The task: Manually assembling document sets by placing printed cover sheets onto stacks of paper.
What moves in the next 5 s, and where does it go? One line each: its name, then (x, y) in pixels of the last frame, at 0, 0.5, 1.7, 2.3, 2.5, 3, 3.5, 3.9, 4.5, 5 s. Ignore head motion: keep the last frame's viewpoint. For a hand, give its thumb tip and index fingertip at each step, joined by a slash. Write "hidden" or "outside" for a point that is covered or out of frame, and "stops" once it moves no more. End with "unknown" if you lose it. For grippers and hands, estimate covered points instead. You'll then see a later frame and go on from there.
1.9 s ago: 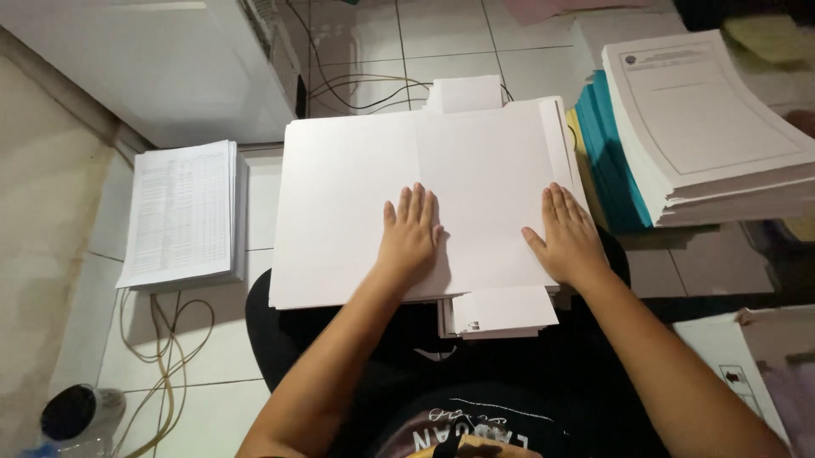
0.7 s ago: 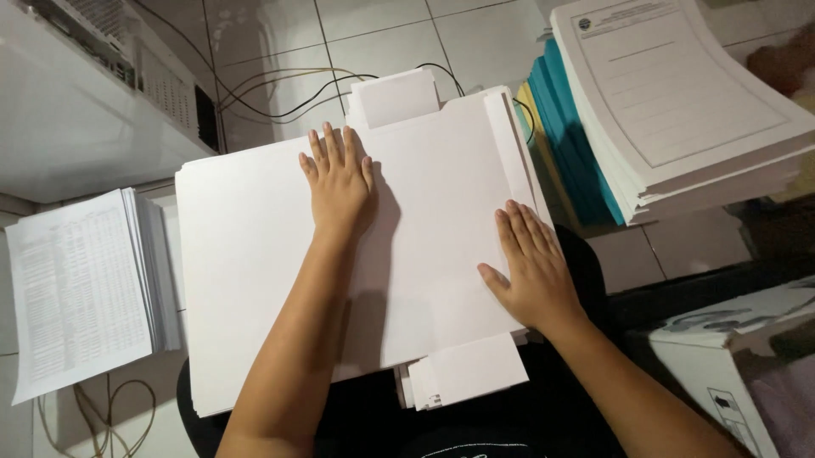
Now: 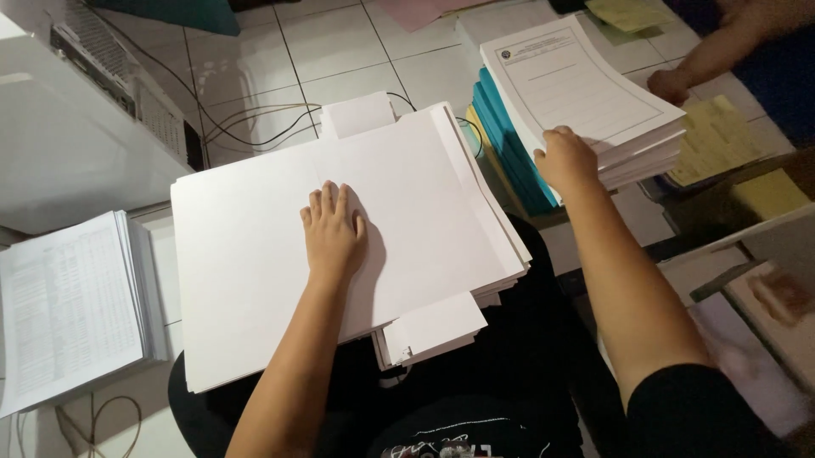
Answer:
white folder with printed cover: (579, 81) (577, 90) (576, 97) (577, 99) (576, 100) (572, 92) (572, 89) (563, 56) (374, 201) (419, 216)
left hand: (357, 215)/(345, 189) (355, 215)/(343, 187) (356, 215)/(343, 185) (355, 213)/(346, 184) (353, 213)/(345, 185) (353, 215)/(343, 187) (352, 214)/(343, 187) (350, 212)/(352, 195) (322, 206)/(318, 183) (307, 223)/(284, 185)
right hand: (534, 154)/(543, 141) (545, 144)/(557, 145) (562, 172)/(560, 154) (579, 174)/(573, 153) (580, 166)/(575, 154) (571, 180)/(570, 157) (579, 170)/(563, 153) (598, 84)/(596, 62) (382, 278)/(377, 235) (477, 227)/(470, 196)

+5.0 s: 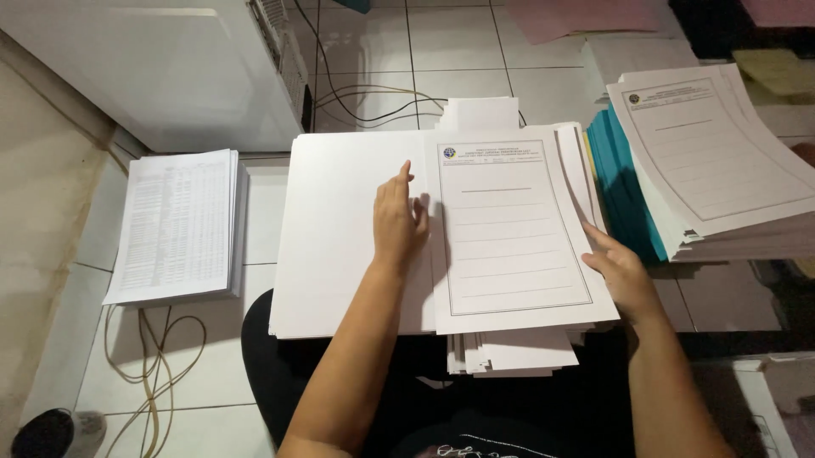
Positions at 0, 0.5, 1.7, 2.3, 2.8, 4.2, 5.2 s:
white folder with printed cover: (514, 229) (529, 235) (520, 232) (516, 231) (512, 230) (524, 217) (451, 232)
left hand: (417, 207)/(411, 165) (446, 230)/(445, 198) (447, 225)/(442, 193) (450, 231)/(441, 191) (447, 234)/(441, 192) (431, 224)/(439, 194) (310, 202)/(289, 188)
right hand: (587, 256)/(585, 223) (601, 262)/(597, 230) (591, 266)/(594, 232) (586, 261)/(592, 230) (580, 258)/(579, 225) (567, 214)/(550, 227) (435, 257)/(442, 220)

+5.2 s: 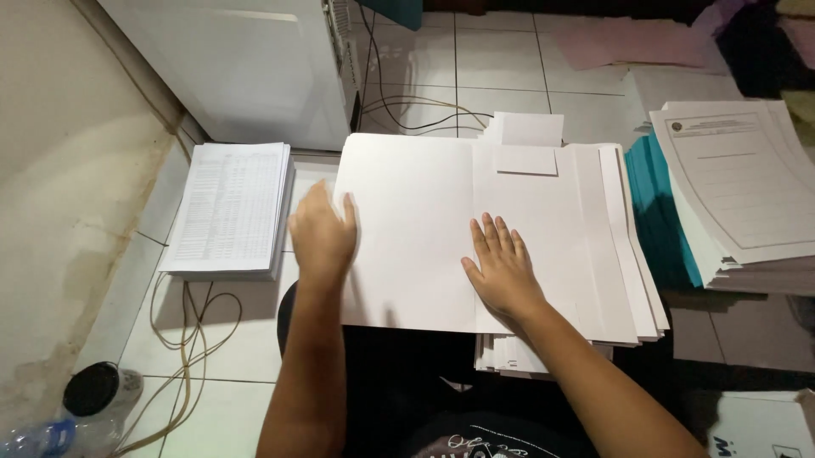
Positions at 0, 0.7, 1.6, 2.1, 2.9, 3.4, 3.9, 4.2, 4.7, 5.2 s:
left hand: (354, 194)/(335, 181) (479, 194)/(482, 170) (475, 200)/(480, 178) (495, 205)/(490, 179) (513, 202)/(491, 165) (508, 201)/(489, 170) (502, 200)/(487, 170) (504, 201)/(491, 170) (497, 199)/(489, 170) (483, 191)/(476, 165)
right hand: (465, 258)/(474, 224) (487, 250)/(479, 237) (611, 301)/(595, 263) (580, 273)/(587, 243) (568, 213)/(582, 185) (571, 307)/(575, 257) (532, 368)/(532, 281) (547, 281)/(562, 233) (515, 186)/(540, 169) (488, 165)/(512, 139)

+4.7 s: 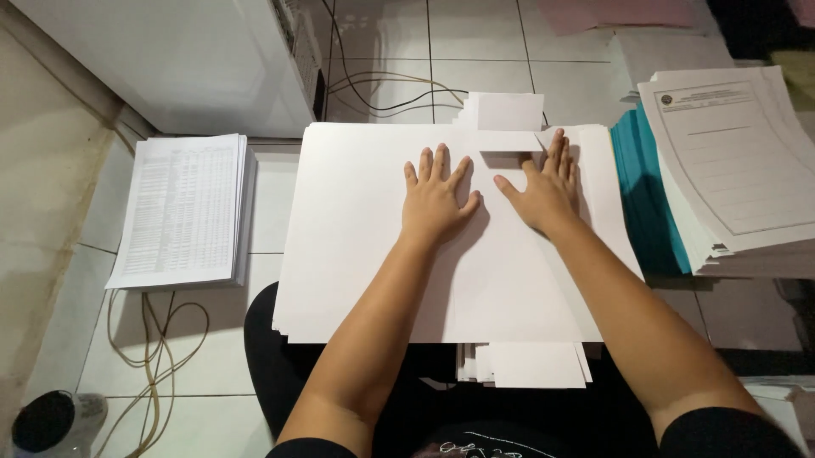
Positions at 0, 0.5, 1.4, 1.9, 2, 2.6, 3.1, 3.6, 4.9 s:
left hand: (476, 194)/(466, 160) (460, 184)/(452, 154) (460, 182)/(441, 151) (453, 180)/(437, 148) (452, 179)/(435, 148) (450, 180)/(435, 150) (453, 180)/(440, 149) (452, 178)/(441, 146) (469, 129)/(451, 103)
right hand: (495, 177)/(522, 155) (464, 154)/(490, 122) (543, 193)/(579, 166) (465, 153)/(480, 123) (494, 147)/(520, 118) (517, 356)/(537, 283) (465, 155)/(472, 127) (539, 169)/(566, 146) (557, 210)/(581, 179)

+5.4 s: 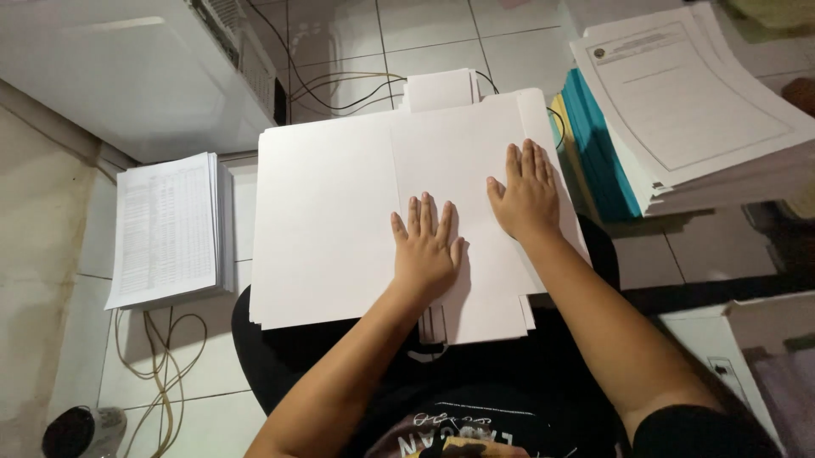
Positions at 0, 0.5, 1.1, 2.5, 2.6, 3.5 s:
white folder with printed cover: (680, 95) (682, 96) (688, 88) (494, 196) stops
left hand: (462, 237)/(447, 203) (470, 228)/(460, 194) (461, 235)/(456, 203) (394, 203)/(393, 179) (399, 207)/(393, 179) (408, 221)/(401, 185)
right hand: (489, 182)/(512, 150) (604, 180)/(614, 169) (682, 140)/(686, 157) (531, 214)/(545, 176) (531, 215)/(542, 175) (507, 195)/(519, 169)

